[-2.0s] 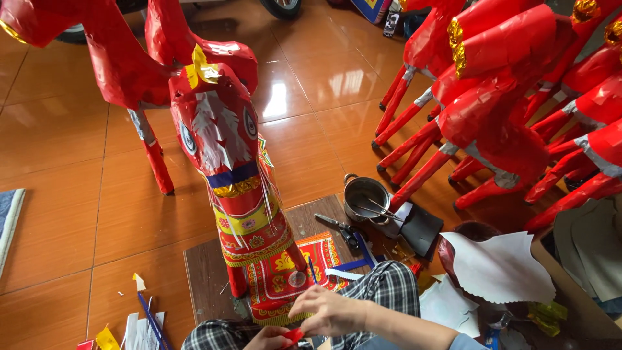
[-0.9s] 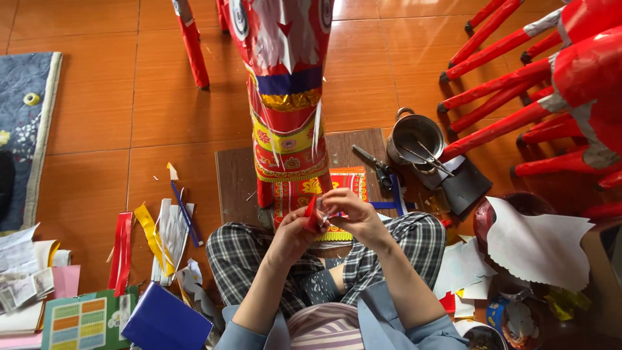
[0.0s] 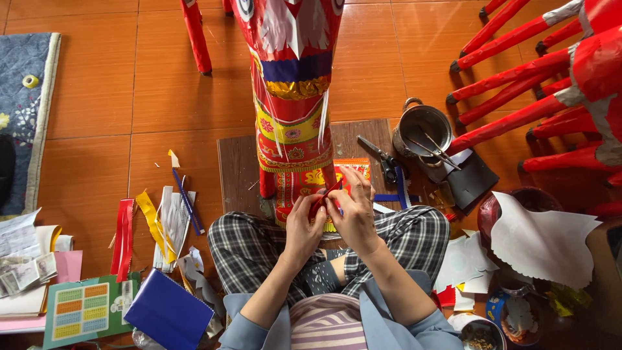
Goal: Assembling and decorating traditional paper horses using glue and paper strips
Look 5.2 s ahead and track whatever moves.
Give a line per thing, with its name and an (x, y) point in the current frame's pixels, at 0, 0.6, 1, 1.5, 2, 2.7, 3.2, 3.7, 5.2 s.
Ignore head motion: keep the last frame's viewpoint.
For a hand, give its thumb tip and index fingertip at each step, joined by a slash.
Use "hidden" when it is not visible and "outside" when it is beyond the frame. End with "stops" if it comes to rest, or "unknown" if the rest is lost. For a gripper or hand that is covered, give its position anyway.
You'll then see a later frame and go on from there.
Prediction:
red paper horse ear: (326, 196) (327, 198) (332, 203) (326, 209) (327, 238) (271, 218) (290, 226) (290, 219) (291, 213)
red paper horse ear: (326, 196) (327, 198) (332, 203) (326, 209) (327, 238) (271, 218) (290, 226) (290, 219) (293, 212)
thin glue stick: (430, 152) (430, 152) (430, 152) (430, 152) (430, 152) (430, 152) (430, 152) (429, 144) (403, 147)
left hand: (322, 206)/(324, 195) (322, 208)/(324, 200) (324, 215)/(328, 206) (321, 218)/(324, 218) (327, 259)/(331, 243) (290, 233)/(286, 217) (300, 233)/(299, 234) (299, 226)/(300, 230) (302, 225)/(302, 229)
right hand: (328, 197)/(330, 199) (332, 199)/(337, 180) (331, 209)/(346, 159) (332, 208)/(342, 172) (329, 233)/(332, 203) (303, 215)/(301, 211) (406, 161)/(400, 160) (428, 154)/(427, 153) (401, 165)/(399, 158)

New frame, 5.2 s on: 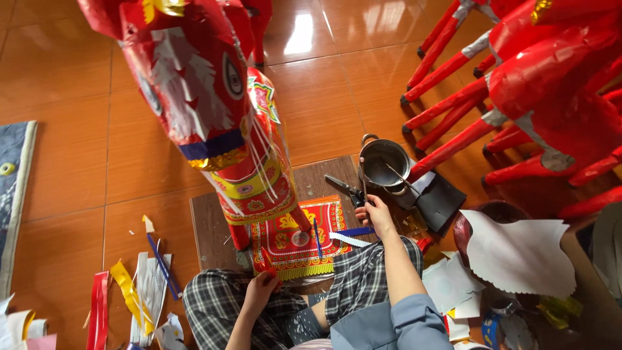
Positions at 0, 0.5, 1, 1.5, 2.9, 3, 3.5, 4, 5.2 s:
red paper horse ear: (265, 266) (258, 254) (226, 249) (208, 252) (209, 245) (211, 244) (213, 246) (236, 249) outside
red paper horse ear: (267, 264) (260, 252) (232, 245) (218, 246) (224, 244) (225, 243) (222, 240) (241, 246) (297, 39)
thin glue stick: (364, 185) (366, 189) (302, 252) (282, 261) (283, 250) (279, 256) (277, 267) (381, 186) (381, 211)
left hand: (278, 277)/(279, 280) (270, 264)/(273, 264) (245, 250)/(250, 254) (229, 258)/(238, 250) (228, 265)/(235, 269) (229, 264)/(235, 268) (229, 261)/(237, 262) (247, 264)/(252, 265) (67, 194)/(32, 170)
right hand: (366, 202)/(364, 195) (371, 200)/(366, 193) (336, 266)/(321, 255) (320, 272)/(305, 260) (314, 260)/(306, 255) (313, 261)/(304, 256) (309, 276)/(300, 268) (397, 207)/(392, 206) (282, 98)/(294, 94)

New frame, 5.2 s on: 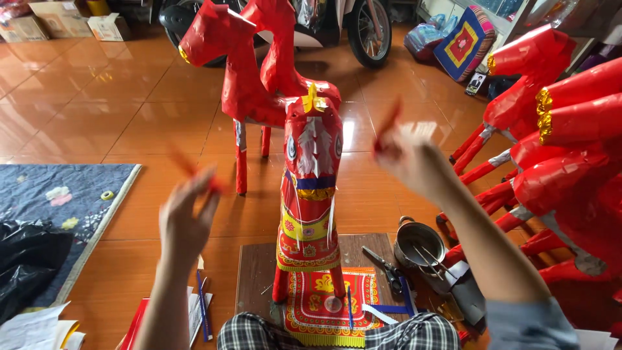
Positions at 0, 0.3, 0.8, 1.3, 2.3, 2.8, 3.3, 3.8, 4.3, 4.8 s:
red paper horse ear: (192, 169) (273, 92) (282, 72) (283, 86) (284, 87) (289, 91) (281, 88) stops
red paper horse ear: (388, 126) (352, 69) (349, 78) (349, 88) (347, 91) (343, 92) (344, 90) (350, 87) (343, 92) (341, 92)
left hand: (223, 195)/(218, 174) (283, 113)/(280, 72) (292, 113)/(298, 77) (296, 122)/(308, 85) (298, 123)/(312, 86) (305, 129)/(311, 91) (287, 119)/(300, 81) (325, 101)/(342, 63) (319, 98)/(337, 56) (262, 171)/(267, 165)
right hand: (371, 158)/(379, 156) (337, 100)/(339, 100) (333, 107)/(336, 106) (347, 129)/(334, 112) (348, 130)/(325, 111) (332, 127)/(331, 125) (335, 128)/(339, 133) (344, 124)/(336, 124) (344, 143)/(335, 119) (355, 183)/(364, 159)

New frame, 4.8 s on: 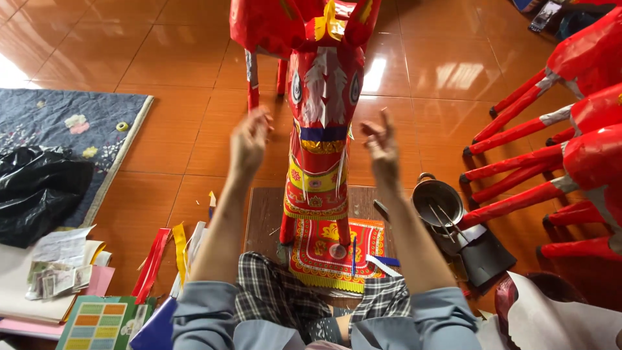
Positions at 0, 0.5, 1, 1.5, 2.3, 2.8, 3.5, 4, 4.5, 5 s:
left hand: (263, 116)/(270, 110) (288, 122)/(300, 110) (282, 124)/(294, 115) (213, 234)/(209, 225) (152, 324)/(146, 324) (306, 274)/(306, 281) (433, 330)/(434, 337) (439, 343)/outside (437, 340)/(440, 349) (449, 338)/(452, 343)
right hand: (371, 136)/(385, 109) (350, 138)/(362, 114) (351, 132)/(363, 109) (408, 229)/(405, 218) (411, 243)/(411, 240) (486, 277)/(486, 275) outside outside outside outside

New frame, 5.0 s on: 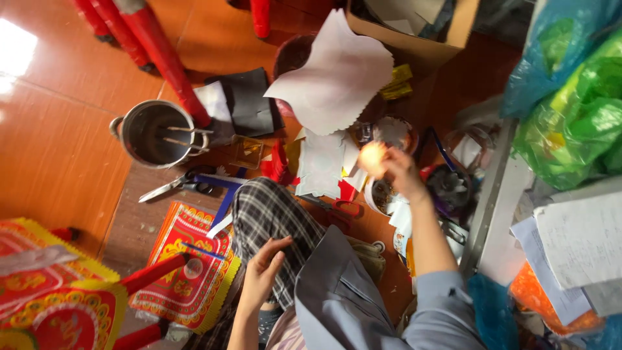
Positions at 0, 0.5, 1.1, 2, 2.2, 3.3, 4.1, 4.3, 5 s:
thin glue stick: (185, 143) (185, 143) (185, 143) (185, 143) (185, 143) (179, 178) (117, 259) (168, 321) (159, 333)
peach paper flower: (372, 157) (270, 253) (253, 279) (239, 239) (221, 251) (194, 302) (152, 319) stops
peach paper flower: (372, 157) (267, 255) (249, 282) (287, 276) (271, 293) stops
small silver paper flower: hidden (275, 230) (263, 240) stops
left hand: (281, 252)/(289, 242) (268, 250)/(260, 234) (246, 277)/(241, 264) (287, 270)/(269, 254) (216, 281)/(215, 266) (185, 310)/(184, 299) (139, 336)/(142, 322) (145, 334)/(145, 325) (144, 333)/(147, 322)
right hand: (383, 164)/(377, 158) (283, 241)/(283, 236) (260, 242)/(251, 239) (239, 221)/(244, 237) (226, 221)/(228, 234) (203, 181)/(201, 182) (185, 237)/(174, 233) (212, 283)/(199, 286) (216, 284)/(206, 288)

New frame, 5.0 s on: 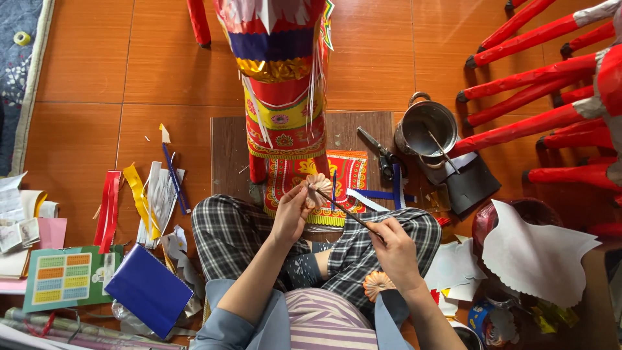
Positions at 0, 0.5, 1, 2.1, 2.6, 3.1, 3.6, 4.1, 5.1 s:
thin glue stick: (345, 210) (349, 216) (435, 151) (441, 150) (441, 150) (441, 150) (441, 150) (441, 150) (432, 145)
peach paper flower: (317, 191) (315, 191) (309, 197) (351, 222) (351, 221) (352, 221) (346, 224) (341, 210) (306, 210)
small silver paper flower: (400, 251) (400, 251) (400, 251) (348, 230) (345, 229) (349, 228) (346, 228) hidden hidden
left hand: (306, 186)/(312, 184) (303, 187)/(308, 187) (294, 194)/(298, 191) (344, 218)/(351, 214) (346, 218)/(353, 213) (351, 226)/(356, 216) (352, 218)/(352, 217) (331, 204)/(333, 204) (297, 211)/(300, 206)
right hand: (371, 232)/(366, 226) (375, 237)/(370, 230) (442, 176)/(445, 171) (344, 236)/(351, 228) (346, 225)/(366, 201) (343, 226)/(352, 206) (350, 214)/(351, 213) (346, 214)/(347, 215) (432, 170)/(429, 164)

